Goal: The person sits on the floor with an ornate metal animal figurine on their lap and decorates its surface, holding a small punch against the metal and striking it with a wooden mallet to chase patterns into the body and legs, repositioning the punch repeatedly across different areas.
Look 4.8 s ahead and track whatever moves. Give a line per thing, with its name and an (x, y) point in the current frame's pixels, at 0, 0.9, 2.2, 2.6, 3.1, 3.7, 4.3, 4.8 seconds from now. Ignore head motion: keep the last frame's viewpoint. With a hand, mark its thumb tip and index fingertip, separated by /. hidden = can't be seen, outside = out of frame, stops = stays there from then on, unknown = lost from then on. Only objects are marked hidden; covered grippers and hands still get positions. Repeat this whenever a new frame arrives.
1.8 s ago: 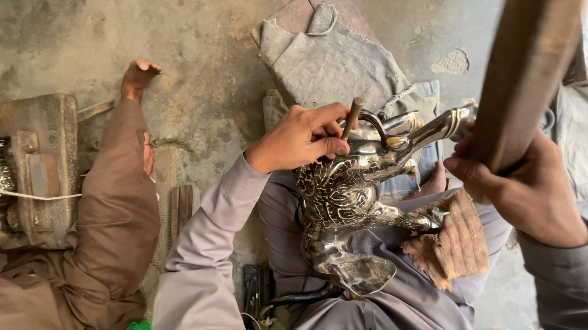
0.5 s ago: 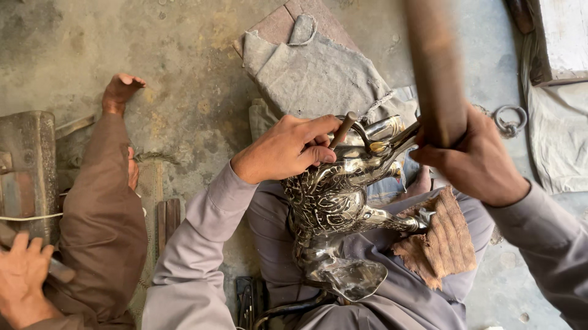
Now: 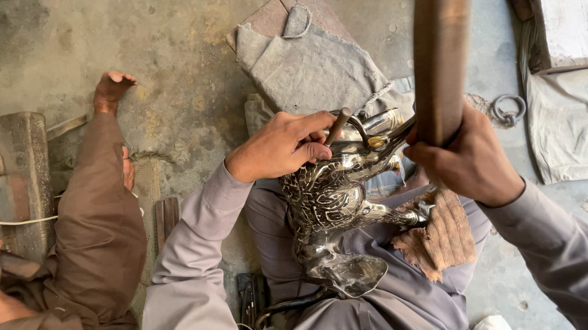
wooden mallet stick: (439, 78) (463, 55) (529, 24) (465, 77) (474, 66) (511, 42) outside (457, 49)
small metal punch: (336, 129) (352, 123) (383, 107) (381, 109) (378, 114) (307, 95) (312, 102) (342, 111)
left hand: (335, 153)/(333, 129) (350, 152)/(350, 119) (375, 137)/(388, 99) (373, 141)/(385, 107) (367, 149)/(383, 112) (320, 119)/(314, 109) (329, 127)/(315, 116) (342, 133)/(335, 110)
right hand: (418, 147)/(429, 126) (439, 137)/(452, 109) (487, 128)/(496, 106) (496, 130)/(512, 98) (495, 136)/(511, 105) (498, 141)/(539, 102) (460, 66)/outside (499, 110)/(510, 61)

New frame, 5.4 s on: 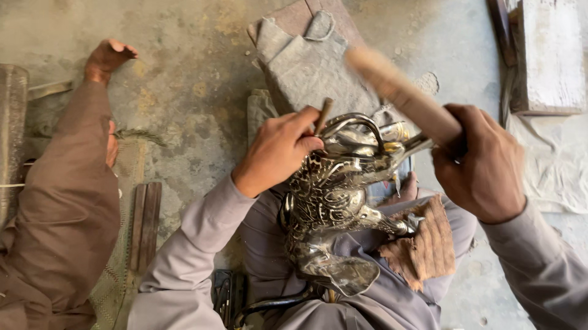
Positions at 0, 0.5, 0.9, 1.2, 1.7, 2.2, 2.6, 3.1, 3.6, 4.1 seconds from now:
wooden mallet stick: (411, 101) (474, 183) (469, 227) (465, 234) (457, 228) (480, 145) (452, 172) (455, 151) (502, 130) (510, 118)
small metal punch: (322, 119) (230, 191) (224, 234) (244, 215) (311, 141) (357, 149) (375, 149) (372, 145) (351, 153) (356, 151)
left hand: (324, 140)/(316, 127) (245, 197)/(238, 186) (239, 232)/(225, 221) (259, 216)/(241, 200) (327, 153)/(316, 128) (358, 167)/(363, 139) (369, 168)/(386, 134) (373, 167)/(382, 129) (360, 169)/(357, 147) (363, 168)/(361, 149)
right hand: (439, 143)/(449, 110) (441, 214)/(452, 204) (436, 235)/(445, 231) (432, 242)/(443, 238) (434, 237)/(444, 234) (512, 171)/(530, 157) (457, 186)/(477, 170) (481, 178)/(490, 158) (482, 171)/(498, 145) (486, 166)/(495, 141)

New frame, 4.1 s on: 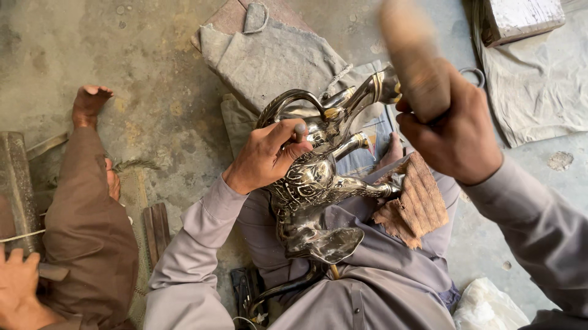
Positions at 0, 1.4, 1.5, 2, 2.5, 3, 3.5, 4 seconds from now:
wooden mallet stick: (416, 64) (428, 81) (397, 118) (425, 94) (448, 86) (399, 130) (403, 140) (406, 139)
small metal punch: (300, 133) (307, 140) (304, 145) (309, 144) (312, 146) (313, 148) hidden hidden
left hand: (310, 147)/(303, 130) (312, 153)/(312, 133) (314, 156)/(312, 134) (316, 158)/(316, 135) (315, 159)/(317, 140) (315, 159)/(320, 138) (315, 161)/(320, 135) (315, 160)/(317, 142)
right hand: (412, 114)/(410, 89) (401, 122)/(400, 104) (406, 114)/(401, 90) (418, 122)/(409, 73) (398, 130)/(398, 105) (422, 130)/(421, 83) (417, 141)/(411, 90) (409, 137)/(412, 89)

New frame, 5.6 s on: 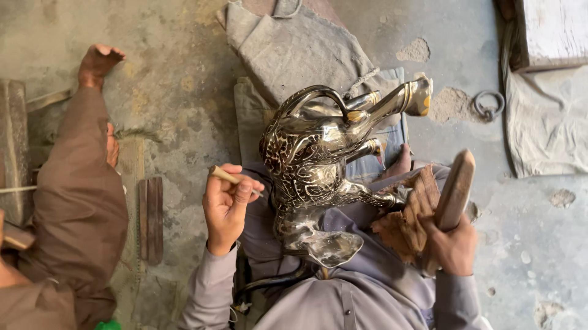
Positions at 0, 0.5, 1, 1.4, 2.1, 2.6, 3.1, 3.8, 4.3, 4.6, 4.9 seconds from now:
wooden mallet stick: (452, 202) (446, 208) (446, 205) (437, 99) (352, 85) (375, 95) (377, 105) (372, 108) (362, 113) (354, 98) (370, 117)
small metal punch: (234, 180) (275, 190) (284, 117) (307, 132) (309, 121) (312, 124) (312, 128) (313, 129) (312, 132) (313, 128) (314, 135)
left hand: (247, 184)/(240, 173) (286, 199)/(284, 182) (305, 123)/(286, 100) (323, 137)/(311, 127) (327, 133)/(315, 123) (326, 133)/(315, 120) (323, 134)/(315, 115) (326, 136)/(319, 120) (326, 139)/(318, 129) stops
right hand: (421, 215)/(434, 214) (421, 212)/(421, 214) (424, 209)/(440, 202) (438, 156)/(478, 107) (400, 105)/(425, 85) (401, 95)/(412, 77) (406, 106)/(413, 86) (407, 117)/(419, 96) (407, 127)/(417, 106) (402, 135)/(417, 117) (406, 131)/(421, 116)

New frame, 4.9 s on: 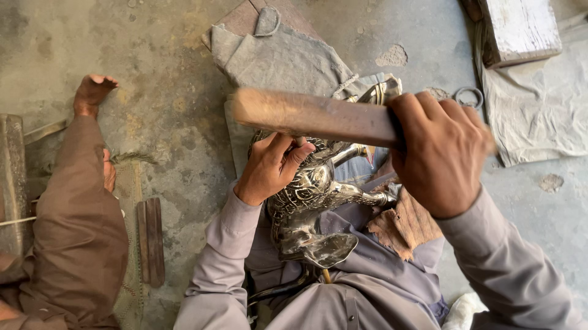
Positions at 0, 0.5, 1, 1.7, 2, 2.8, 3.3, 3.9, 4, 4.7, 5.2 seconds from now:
wooden mallet stick: (349, 120) (333, 103) (332, 126) (335, 131) (335, 148) (350, 154) (327, 152) (341, 160) (336, 157) (417, 190) (414, 184)
small metal punch: (300, 142) (299, 141) (302, 148) (298, 152) hidden hidden hidden hidden hidden (319, 148) (356, 166)
left hand: (311, 147)/(301, 139) (309, 150)/(302, 143) (309, 152)/(303, 143) (308, 158)/(306, 146) (305, 159)/(305, 147) (301, 162)/(302, 149) (298, 168)/(299, 151) (302, 167)/(304, 155) (302, 168)/(305, 157) (327, 165)/(331, 136) (344, 172)/(362, 158)
right hand: (384, 130)/(395, 114) (382, 147)/(386, 117) (377, 151)/(388, 125) (388, 159)/(388, 133) (386, 164)/(386, 139) (381, 160)/(381, 138) (376, 167)/(376, 144) (390, 180)/(389, 152) (391, 184)/(392, 153) (399, 222)/(429, 195) (396, 217)/(419, 198)

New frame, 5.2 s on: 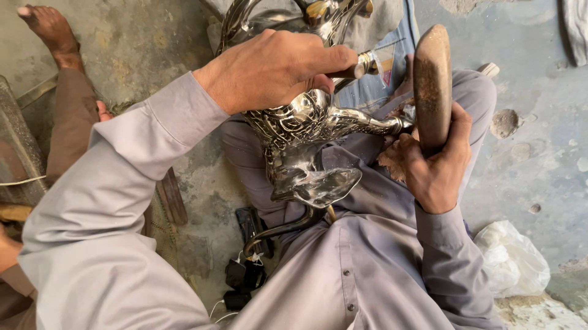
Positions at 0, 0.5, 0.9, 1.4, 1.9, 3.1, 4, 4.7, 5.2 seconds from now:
wooden mallet stick: (433, 92) (454, 102) (485, 88) (406, 99) (455, 88) (530, 60) (578, 45) (432, 65) (482, 34)
small metal punch: (345, 72) (353, 76) (352, 74) (342, 74) (347, 72) (340, 68) (336, 63) (330, 58) (286, 31)
left hand: (331, 84)/(350, 59) (336, 90)/(358, 64) (337, 91)/(357, 64) (335, 89)/(356, 63) (334, 89)/(355, 61) (330, 84)/(352, 53) (325, 78)/(347, 48) (320, 77)/(343, 43) (303, 54)/(299, 19)
right hand: (408, 137)/(439, 109) (413, 135)/(456, 107) (412, 135)/(445, 104) (428, 126)/(454, 103) (433, 122)/(460, 90) (438, 108)/(472, 72) (441, 104)/(466, 68) (449, 103)/(467, 63) (489, 82)/(517, 50)

